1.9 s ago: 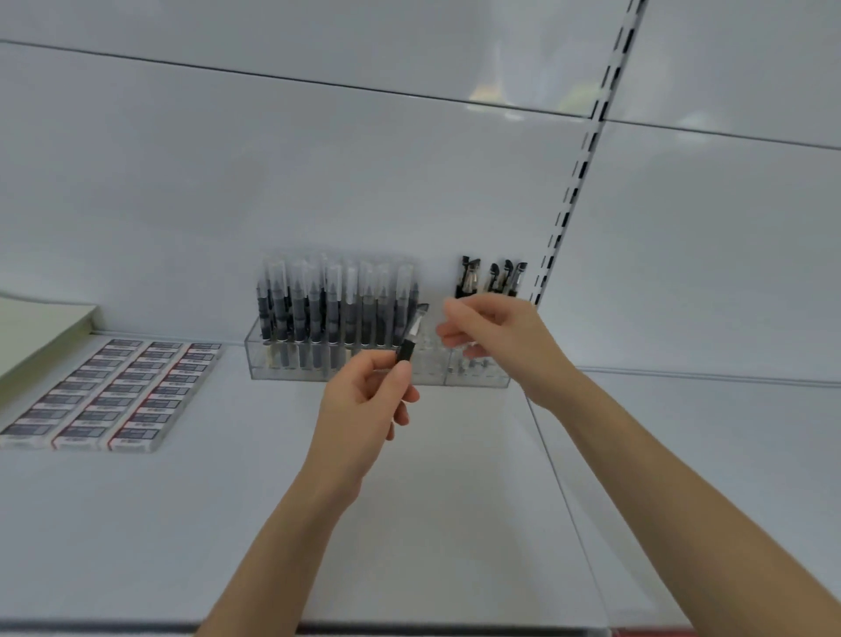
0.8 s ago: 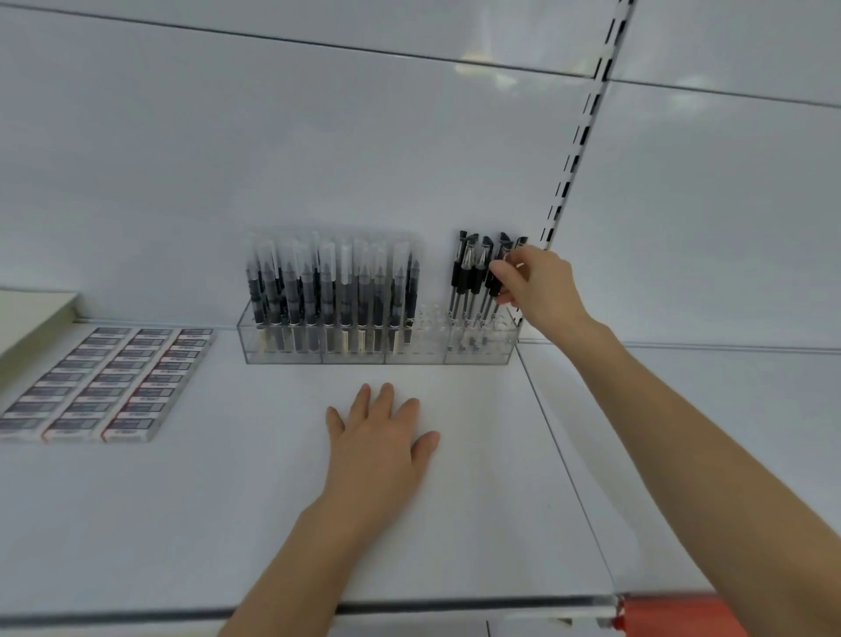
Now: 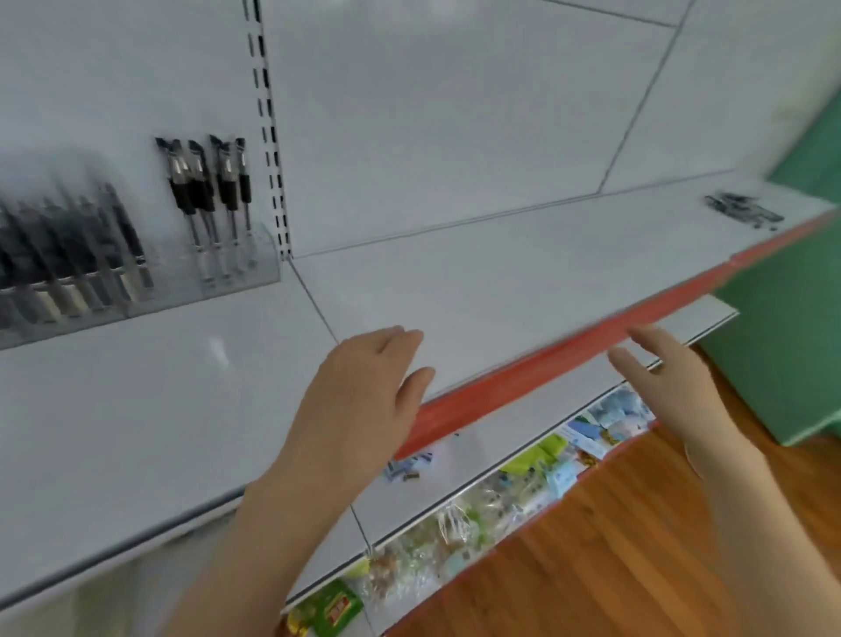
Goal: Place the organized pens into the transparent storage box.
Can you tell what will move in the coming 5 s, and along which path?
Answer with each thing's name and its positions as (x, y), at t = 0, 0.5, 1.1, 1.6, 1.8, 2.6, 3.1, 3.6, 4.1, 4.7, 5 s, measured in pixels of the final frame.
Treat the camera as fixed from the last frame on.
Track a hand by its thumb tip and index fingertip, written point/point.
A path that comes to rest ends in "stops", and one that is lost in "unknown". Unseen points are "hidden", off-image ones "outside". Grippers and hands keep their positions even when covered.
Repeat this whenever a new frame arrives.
clear-capped black pen: hidden hidden (739, 198) (739, 198) (739, 198) (739, 198) (736, 195) (768, 174) (821, 139) (839, 206) (835, 287)
bunch of black pens: (729, 208) (729, 208) (729, 208) (729, 208) (729, 208) (729, 208) (735, 216) (728, 204) (774, 182) (833, 261) outside
left hand: (429, 376)/(414, 355) (786, 479)/(740, 461) (793, 384)/(780, 371) (839, 337)/(822, 328) outside/(821, 313) (772, 210)/(754, 207) (753, 210)/(732, 208) (736, 207)/(737, 205) (787, 175)/(790, 172) outside/(840, 243) outside
right hand: (608, 350)/(622, 323) outside outside outside outside (784, 200)/(771, 196) (744, 197)/(738, 199) (768, 179)/(768, 188) (813, 146)/(817, 147) outside outside

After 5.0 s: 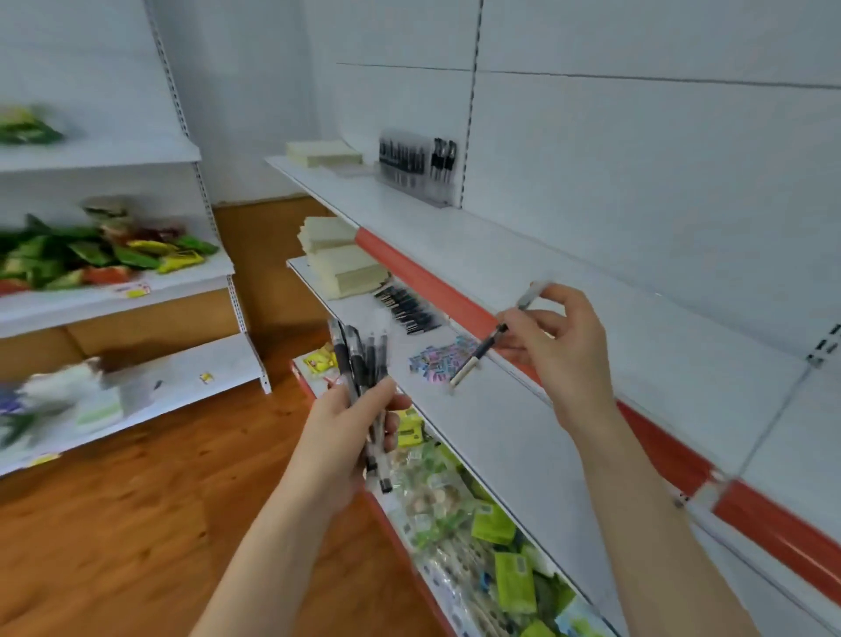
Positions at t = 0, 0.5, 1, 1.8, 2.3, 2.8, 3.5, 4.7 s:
clear-capped black pen: (495, 336) (370, 250) (393, 173) (414, 151) (402, 154) hidden hidden hidden
bunch of black pens: (365, 401) (265, 305) (279, 207) (340, 167) (361, 165) (373, 165) stops
clear-capped black pen: hidden hidden hidden hidden (366, 153) (402, 149) (421, 164) hidden
clear-capped black pen: hidden hidden hidden hidden hidden hidden (374, 155) (417, 153)
left hand: (396, 378)/(403, 384) (279, 288)/(286, 291) (289, 188)/(294, 190) (344, 160)/(344, 159) (362, 157)/(365, 158) (377, 157)/(379, 159) stops
right hand: (508, 308)/(525, 289) (369, 228)/(374, 223) (395, 154)/(403, 150) (416, 136)/(424, 135) (405, 145)/(412, 146) (411, 134)/(411, 136) (425, 147)/(431, 154) (421, 137)/(427, 137)

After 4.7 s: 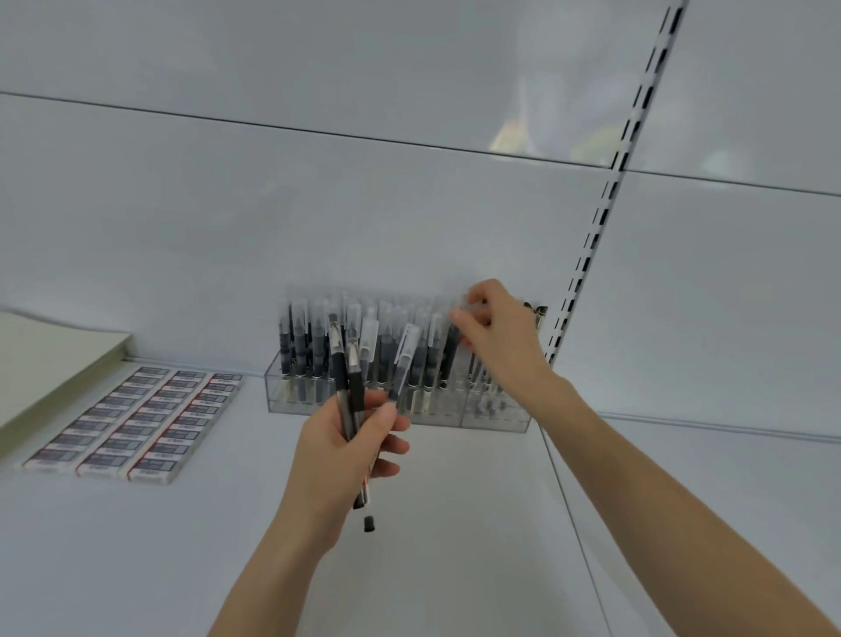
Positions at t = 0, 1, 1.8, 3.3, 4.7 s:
bunch of black pens: (361, 410) (358, 423) (362, 425) (369, 418) (383, 425)
clear-capped black pen: (397, 387) (469, 337) (452, 356) hidden hidden
clear-capped black pen: hidden hidden (381, 398) (471, 326) (458, 355)
left hand: (390, 403)/(392, 397) (382, 398)/(378, 422) (385, 405)/(377, 432) (393, 401)/(396, 412) (403, 407)/(408, 407)
right hand: (452, 306)/(461, 302) (480, 299)/(481, 298) (455, 326)/(457, 332) (481, 278)/(480, 253) (475, 311)/(466, 302)

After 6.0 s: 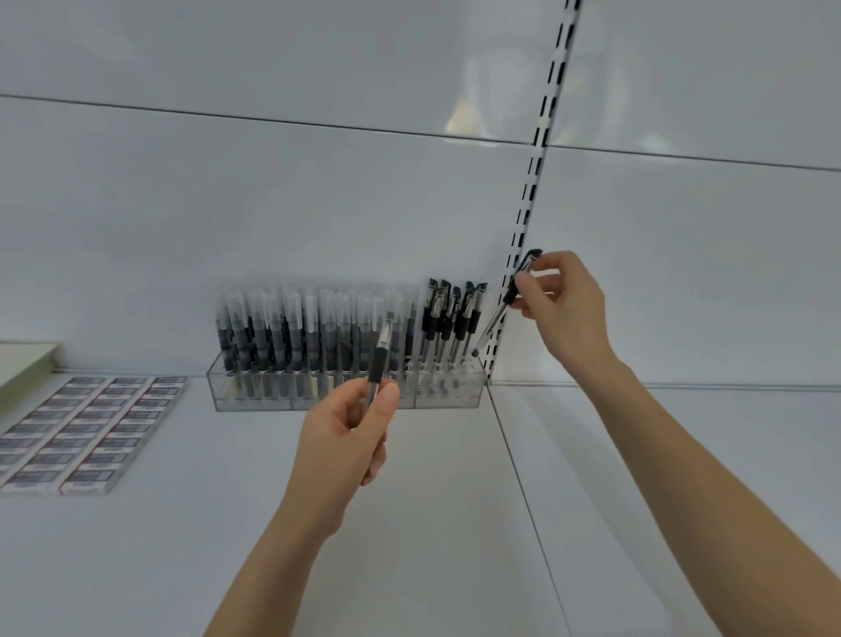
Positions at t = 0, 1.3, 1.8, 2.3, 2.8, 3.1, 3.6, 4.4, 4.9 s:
black-capped gel pen: (373, 385) (464, 318) (426, 344) (429, 340) hidden hidden hidden hidden hidden
left hand: (396, 383)/(397, 413) (393, 459)/(382, 414) (380, 487)/(366, 446) (378, 488)/(369, 449) outside/(606, 585) outside outside outside outside
right hand: (520, 272)/(529, 267) (480, 275)/(487, 276) (423, 306)/(430, 314) (457, 378)/(472, 349) outside outside unknown

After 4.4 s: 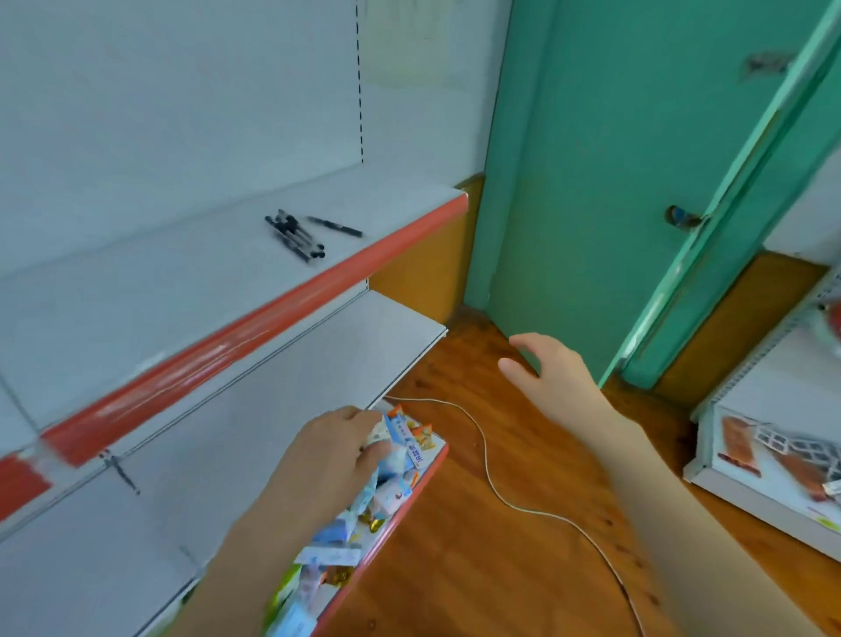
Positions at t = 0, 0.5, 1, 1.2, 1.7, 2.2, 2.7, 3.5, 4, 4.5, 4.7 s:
small bunch of black pens: (296, 236) (296, 236) (300, 237) (291, 245) (268, 238) (272, 256) outside hidden hidden hidden hidden
clear-capped black pen: (335, 226) (335, 226) (335, 226) (336, 228) (341, 200) (277, 197) outside hidden hidden hidden hidden
left hand: (393, 429)/(384, 408) (376, 301)/(347, 302) (316, 233)/(295, 242) (310, 232)/(281, 235) (273, 233)/(268, 240) (294, 222)/(303, 230) outside unknown
right hand: (501, 355)/(507, 330) (444, 237)/(438, 224) (347, 210)/(344, 207) (337, 220)/(334, 215) (336, 204)/(348, 199) (284, 211)/(281, 197) outside unknown

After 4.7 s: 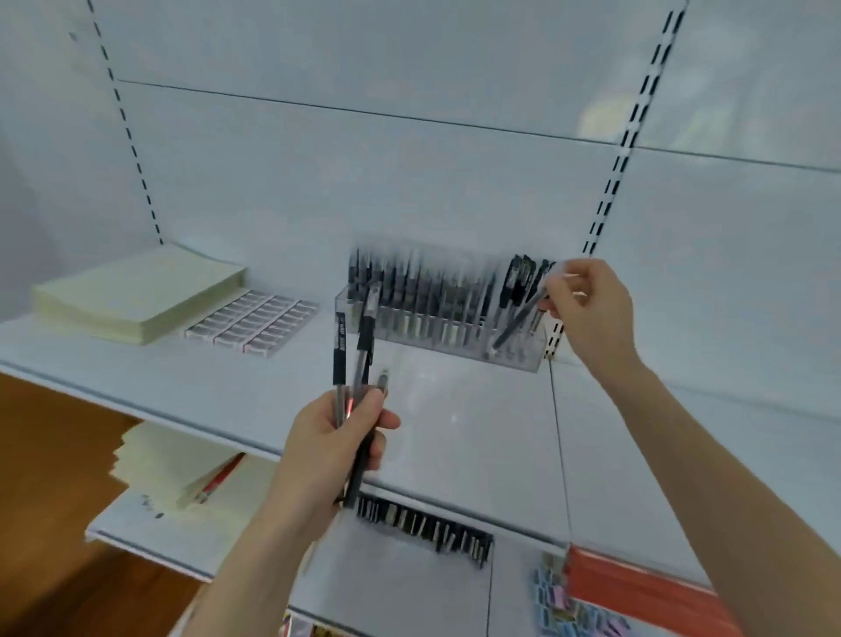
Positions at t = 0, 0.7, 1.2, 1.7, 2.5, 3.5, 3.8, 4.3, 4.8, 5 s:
small bunch of black pens: (356, 398) (385, 305) (391, 300) (388, 306) (397, 311) (426, 316) (428, 315) (427, 320) stops
clear-capped black pen: (524, 313) (488, 281) (466, 287) hidden hidden hidden hidden hidden hidden hidden
clear-capped black pen: hidden (389, 325) (399, 319) (499, 265) (479, 294) hidden hidden hidden hidden hidden
black-capped gel pen: hidden hidden hidden hidden (418, 310) (527, 288) hidden hidden hidden hidden
black-capped gel pen: hidden (391, 280) (393, 278) (395, 284) (408, 298) (447, 304) (456, 304) (554, 282) (530, 297) (529, 308)
left hand: (379, 392)/(388, 399) (400, 308)/(407, 306) (407, 299)/(416, 298) (402, 304)/(413, 313) (412, 316)/(420, 316) (441, 314)/(452, 321) (444, 313)/(455, 314) (451, 315)/(460, 327) (423, 318)/(441, 328) (427, 319)/(443, 328)
right hand: (552, 271)/(554, 268) (499, 246)/(504, 239) (486, 254)/(486, 251) (540, 228)/(540, 212) (507, 261)/(510, 247) (533, 268)/(536, 262) (526, 277)/(531, 277) (585, 255)/(587, 255) (538, 274)/(539, 277) (531, 289)/(533, 297)

